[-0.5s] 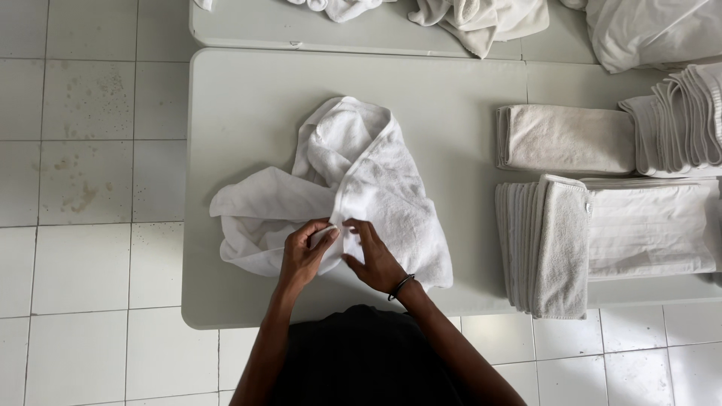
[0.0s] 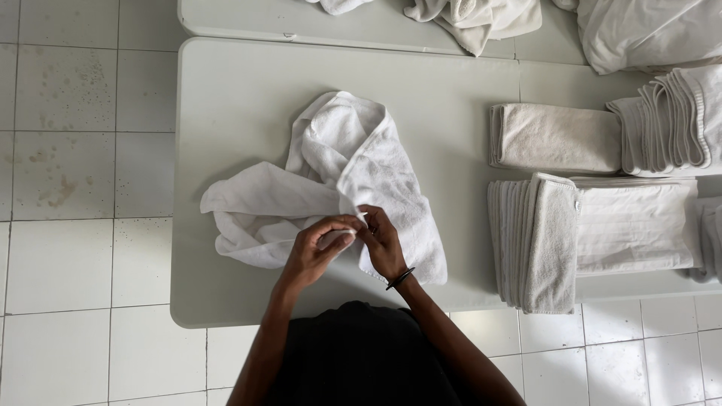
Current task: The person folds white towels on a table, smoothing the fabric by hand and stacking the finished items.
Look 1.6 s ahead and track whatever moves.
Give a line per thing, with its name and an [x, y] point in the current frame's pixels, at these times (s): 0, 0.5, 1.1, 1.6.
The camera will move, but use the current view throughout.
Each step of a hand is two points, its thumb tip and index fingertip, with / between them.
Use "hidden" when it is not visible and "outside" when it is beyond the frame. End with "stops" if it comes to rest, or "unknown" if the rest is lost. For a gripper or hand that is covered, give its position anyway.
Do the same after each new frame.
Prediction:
left hand: [355, 241]/[357, 239] [354, 241]/[352, 223] [317, 205]/[316, 198] [196, 160]/[187, 156]
right hand: [359, 229]/[358, 214] [357, 239]/[348, 227] [454, 238]/[451, 226] [466, 212]/[470, 202]

